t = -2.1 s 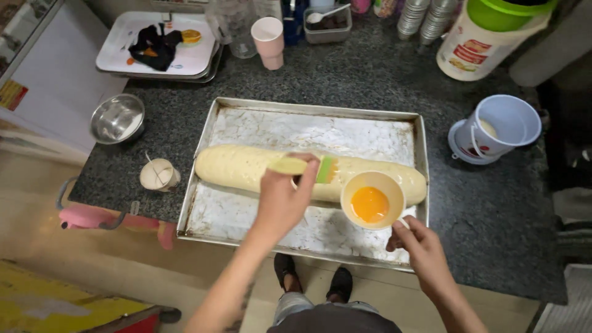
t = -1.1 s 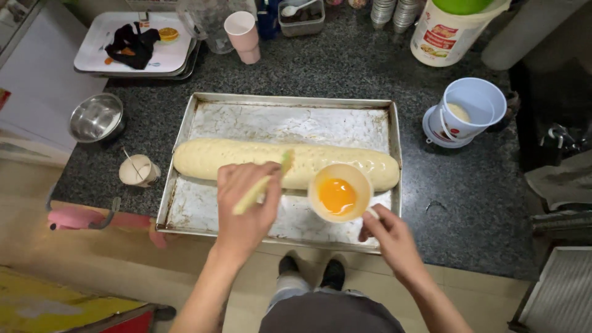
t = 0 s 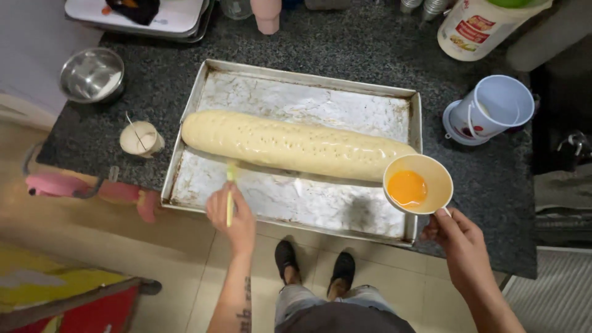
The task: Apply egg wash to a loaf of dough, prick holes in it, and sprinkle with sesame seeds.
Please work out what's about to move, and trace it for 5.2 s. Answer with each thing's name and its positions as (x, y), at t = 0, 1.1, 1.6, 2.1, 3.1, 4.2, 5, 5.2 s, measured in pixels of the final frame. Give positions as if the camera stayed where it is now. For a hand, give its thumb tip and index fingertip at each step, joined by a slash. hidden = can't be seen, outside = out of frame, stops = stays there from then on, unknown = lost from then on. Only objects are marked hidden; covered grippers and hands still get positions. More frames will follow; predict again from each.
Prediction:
yellow and green pastry brush: (230, 192) (249, 170) (286, 153) (366, 162) (428, 195) (425, 221) (478, 212) (475, 216)
cream cup of egg wash: (418, 184) (470, 192) (471, 177) (479, 181) (493, 213) (481, 211) (470, 203) (470, 203)
left hand: (250, 189)/(247, 182) (273, 169)/(270, 162) (306, 157)/(310, 150) (380, 173)/(393, 157) (446, 187)/(456, 186) (443, 215)/(449, 212) (486, 233)/(510, 213) (474, 229)/(515, 209)
right hand: (444, 212)/(432, 223) (498, 216)/(486, 231) (494, 201)/(480, 212) (503, 207)/(489, 217) (513, 239)/(502, 247) (500, 232)/(493, 243) (500, 229)/(509, 229) (534, 218)/(546, 214)

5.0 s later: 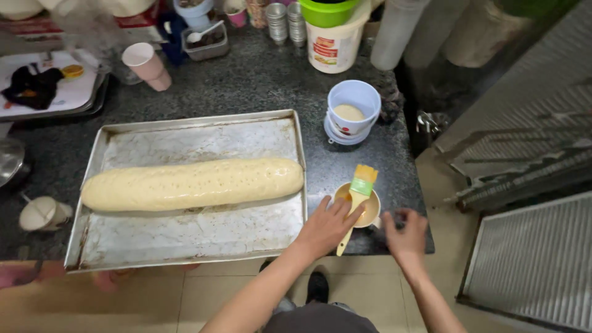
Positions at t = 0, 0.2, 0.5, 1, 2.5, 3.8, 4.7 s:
thin metal skewer: (34, 206) (34, 206) (34, 206) (34, 206) (122, 184) (126, 171) hidden
left hand: (354, 226)/(364, 204) (328, 228)/(348, 202) (199, 225)/(192, 209) outside outside (28, 150)/(31, 152) (60, 156)/(61, 161)
right hand: (382, 216)/(394, 214) (389, 202)/(401, 196) (315, 172)/(316, 165) (174, 152)/(174, 152) (56, 172)/(55, 181) (118, 163)/(116, 172) (122, 162)/(120, 171)

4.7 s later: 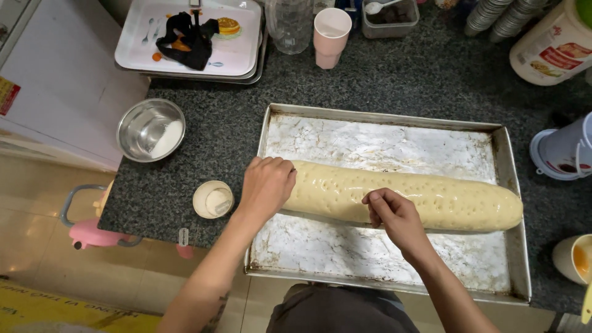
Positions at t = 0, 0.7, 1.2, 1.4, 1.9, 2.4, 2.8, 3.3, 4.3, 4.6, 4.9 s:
thin metal skewer: hidden (318, 177) (328, 183) (326, 185) (342, 190) (357, 194) (370, 198) (385, 195) (416, 190) (428, 191) (427, 190)
left hand: (293, 171)/(288, 175) (318, 178)/(313, 180) (330, 183)/(326, 187) (329, 184)/(326, 188) (333, 188)/(326, 192) (343, 187)/(336, 189) (375, 199)/(370, 202) (381, 199)/(372, 202) (423, 194)/(412, 194) (435, 194)/(425, 197) (435, 193)/(425, 195)
right hand: (373, 196)/(363, 203) (382, 200)/(372, 208) (394, 210)/(383, 216) (395, 210)/(385, 217) (401, 214)/(390, 221) (412, 217)/(401, 223) (417, 220)/(405, 226) (425, 224)/(412, 230) (464, 228)/(450, 233) (478, 231)/(463, 235) (479, 233)/(466, 237)

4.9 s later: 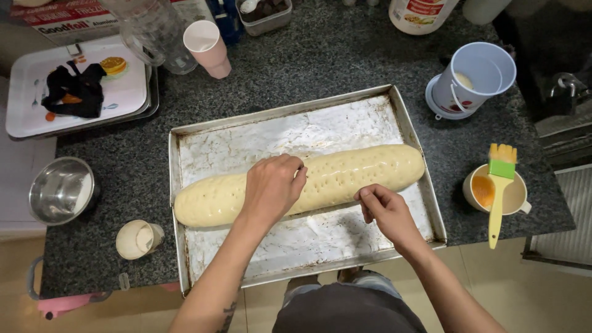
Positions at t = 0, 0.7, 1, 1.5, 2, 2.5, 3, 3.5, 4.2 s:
thin metal skewer: (301, 168) hidden hidden hidden hidden hidden (386, 146) (461, 151) (453, 159)
left hand: (303, 171)/(299, 175) (307, 179)/(301, 185) (326, 164)/(319, 166) (354, 156)/(344, 159) (355, 156)/(345, 159) (354, 161)/(347, 164) (369, 154)/(360, 157) (422, 159)/(411, 161) (416, 165)/(406, 168)
right hand: (363, 192)/(354, 200) (376, 199)/(366, 208) (388, 198)/(379, 208) (406, 200)/(397, 208) (407, 198)/(398, 206) (409, 199)/(399, 207) (427, 198)/(417, 205) (445, 201)/(435, 208) (450, 205)/(440, 212)

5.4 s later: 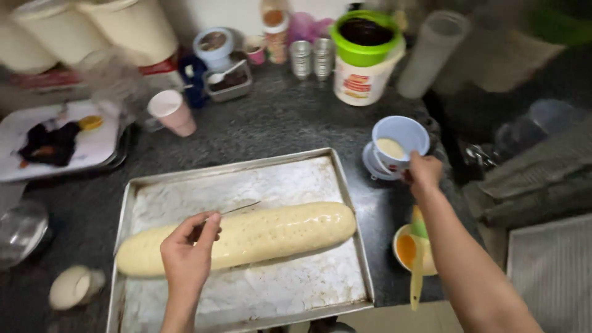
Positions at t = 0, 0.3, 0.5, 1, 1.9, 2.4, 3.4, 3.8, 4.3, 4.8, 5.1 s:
thin metal skewer: (235, 209) (94, 267) (5, 316) outside outside outside hidden hidden hidden hidden hidden
small blue bucket of sesame seeds: (398, 146) (393, 125) (343, 117) (140, 209) outside outside outside outside outside outside outside
left hand: (217, 219)/(216, 216) (70, 293)/(74, 286) outside (30, 300)/(15, 291) outside outside (230, 298)/(245, 295) (322, 197)/(329, 198) (345, 167)/(355, 169) (329, 169)/(338, 171) (311, 186)/(323, 190)
right hand: (416, 152)/(411, 161) (407, 133)/(407, 138) (369, 124)/(362, 128) (176, 203)/(178, 215) outside outside outside outside outside outside outside

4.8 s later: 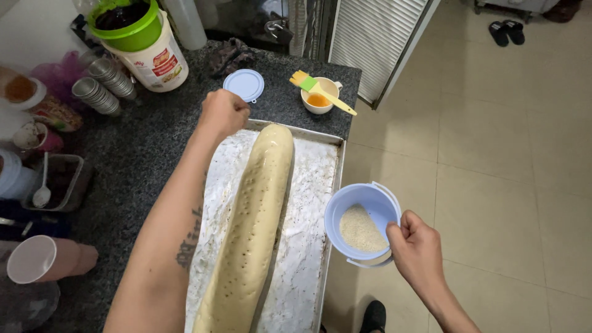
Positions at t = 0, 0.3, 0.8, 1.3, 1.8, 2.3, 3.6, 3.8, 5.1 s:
small blue bucket of sesame seeds: (362, 223) (356, 218) (334, 231) (333, 236) (343, 235) (344, 234) (357, 247) (358, 263) (340, 265)
left hand: (238, 112)/(244, 107) (248, 128)/(256, 121) (329, 237)/(330, 240) (281, 175)/(284, 167) (260, 126)/(261, 116) (237, 124)/(242, 113) (294, 231)/(303, 214) (346, 268)/(349, 265) (240, 158)/(242, 143)
right hand: (394, 228)/(402, 244) (389, 223)/(397, 239) (362, 232)/(376, 248) (362, 238)/(374, 253) (372, 238)/(385, 253) (373, 236)/(387, 253) (389, 248)/(404, 263) (388, 262)/(405, 275) (371, 266)/(385, 282)

